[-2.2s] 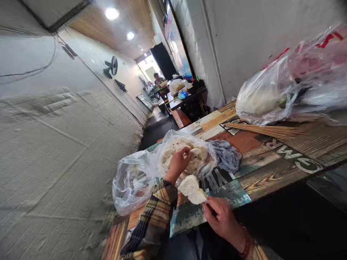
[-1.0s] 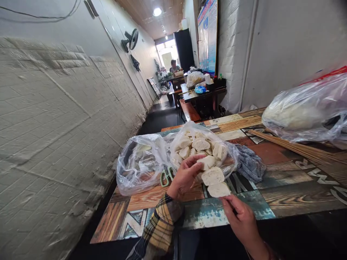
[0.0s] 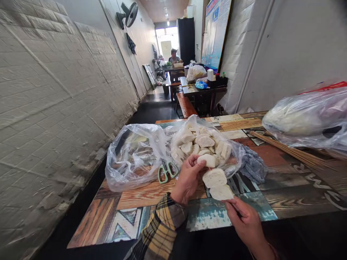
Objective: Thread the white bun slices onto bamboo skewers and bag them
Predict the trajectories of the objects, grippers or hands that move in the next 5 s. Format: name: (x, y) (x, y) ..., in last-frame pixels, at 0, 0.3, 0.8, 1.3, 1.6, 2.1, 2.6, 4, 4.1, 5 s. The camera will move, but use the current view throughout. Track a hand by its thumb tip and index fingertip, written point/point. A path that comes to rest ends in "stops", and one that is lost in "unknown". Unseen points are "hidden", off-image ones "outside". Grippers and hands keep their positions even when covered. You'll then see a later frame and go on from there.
left hand: (208, 161)/(203, 160) (208, 161)/(208, 159) (204, 159)/(205, 153) (205, 158)/(204, 153) (206, 159)/(205, 153) (210, 162)/(209, 157) (206, 159)/(207, 154) (207, 163)/(210, 159) (208, 163)/(211, 159) (210, 164)/(213, 161)
right hand: (226, 202)/(222, 206) (225, 199)/(222, 203) (225, 199)/(220, 202) (225, 199)/(221, 202) (225, 199)/(221, 202) (224, 198)/(220, 201) (224, 198)/(220, 201) (223, 199)/(218, 200) (223, 199)/(219, 202) (221, 197)/(223, 208)

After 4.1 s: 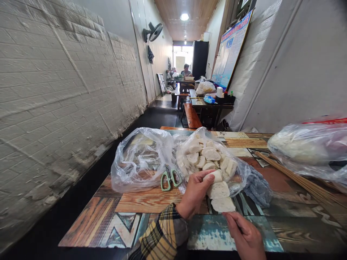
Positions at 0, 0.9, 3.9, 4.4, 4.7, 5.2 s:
bamboo skewer loaded with bun slices: (221, 197) (221, 199) (129, 168) stops
left hand: (217, 176)/(219, 173) (219, 177)/(221, 175) (102, 196)/(106, 195) (100, 193)/(99, 190) (112, 187)/(112, 183) (229, 178)/(223, 173)
right hand: (227, 217)/(221, 220) (225, 214)/(226, 227) unknown

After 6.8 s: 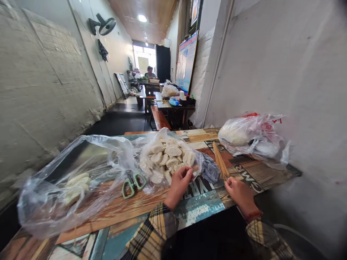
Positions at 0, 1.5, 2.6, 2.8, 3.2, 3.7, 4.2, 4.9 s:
single bamboo skewer: hidden (188, 215) (189, 173) (189, 168) (191, 175) (193, 177) (190, 178) (182, 195)
white bun slice: hidden hidden (157, 159) (156, 159) (168, 160) (176, 168) (164, 164) (164, 167)
left hand: (193, 169)/(194, 174) (185, 215)/(192, 224) (159, 163)/(155, 161) (156, 164)/(156, 163) (163, 164)/(163, 161) (172, 169)/(170, 161) (167, 165)/(166, 160) (166, 164)/(168, 163)
right hand: (228, 182)/(228, 187) (192, 229)/(186, 215) unknown

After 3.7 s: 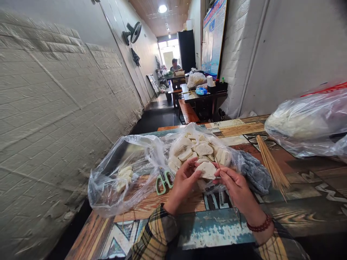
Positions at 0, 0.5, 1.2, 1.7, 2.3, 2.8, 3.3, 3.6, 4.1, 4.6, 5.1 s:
single bamboo skewer: (230, 185) (225, 185) (216, 203) (215, 203) (216, 203) (216, 203) (217, 202) (217, 201) (216, 199) (215, 201) (218, 202)
white bun slice: (207, 170) (192, 165) (192, 167) (193, 167) (195, 168) (196, 171) (198, 171) (200, 173) (199, 175) (202, 179) (208, 183)
left hand: (202, 172)/(199, 161) (195, 167)/(194, 160) (193, 166)/(196, 162) (194, 167)/(197, 164) (197, 168)/(199, 166) (199, 170)/(202, 171) (201, 171)/(205, 173) (202, 173)/(207, 174) (196, 171)/(203, 166) (201, 175)/(211, 178) (208, 180)/(216, 186)
right hand: (220, 172)/(215, 177) (219, 182)/(212, 178) (214, 204)/(206, 191) (213, 204)/(205, 191) (214, 201)/(206, 190) (214, 201)/(206, 190) (215, 200)/(207, 189) (215, 199)/(208, 189) (215, 204)/(208, 193) (216, 205)/(209, 196) (217, 203)/(212, 197)

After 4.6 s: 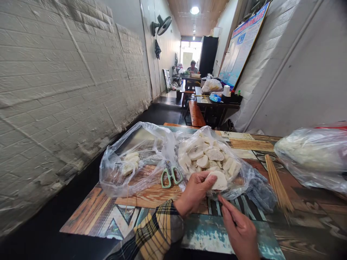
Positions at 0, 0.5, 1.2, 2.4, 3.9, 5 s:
single bamboo skewer: (223, 205) (225, 207) (228, 210) (232, 218) (232, 214) (231, 222)
white bun slice: (217, 181) (221, 186) (223, 188) (228, 199) (226, 187) (220, 189)
white bun slice: hidden hidden hidden hidden (198, 156) (204, 161)
left hand: (219, 176)/(225, 182) (224, 183)/(228, 191) (224, 182)/(228, 180) (221, 182)/(232, 188) (200, 162)/(202, 158) (206, 165)/(202, 155)
right hand: (225, 209)/(217, 199) (225, 207)/(219, 201) (224, 206)/(219, 203) (228, 216)/(221, 214) (230, 207)/(223, 199) (226, 209)/(218, 201)

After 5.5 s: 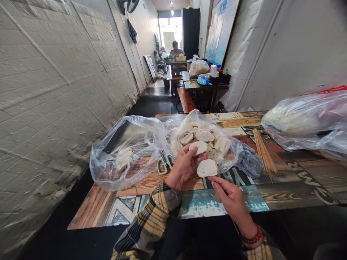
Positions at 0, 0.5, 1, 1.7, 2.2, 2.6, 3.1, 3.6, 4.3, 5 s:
white bun slice: (207, 168) (207, 168) (207, 167) (209, 167) (210, 166) (213, 165) (212, 164) (218, 170) (213, 173) (213, 174)
white bun slice: (198, 147) (199, 149) (200, 149) (203, 152) (205, 152) (208, 149) (208, 149) (208, 149) (205, 153) (207, 158)
left hand: (200, 146)/(201, 146) (202, 148)/(201, 147) (203, 149)/(202, 146) (206, 152)/(205, 149) (208, 153)/(208, 149) (214, 159)/(216, 160) (214, 160)/(215, 162) (221, 165)/(221, 168) (206, 153)/(207, 149) (211, 158)/(213, 157)
right hand: (213, 184)/(207, 179) (214, 184)/(207, 178) (215, 183)/(207, 177) (215, 182)/(209, 178) (216, 182)/(209, 178) (217, 180)/(210, 177) (217, 181)/(211, 181) (219, 179)/(213, 182) (216, 182)/(211, 187) (216, 183)/(212, 188)

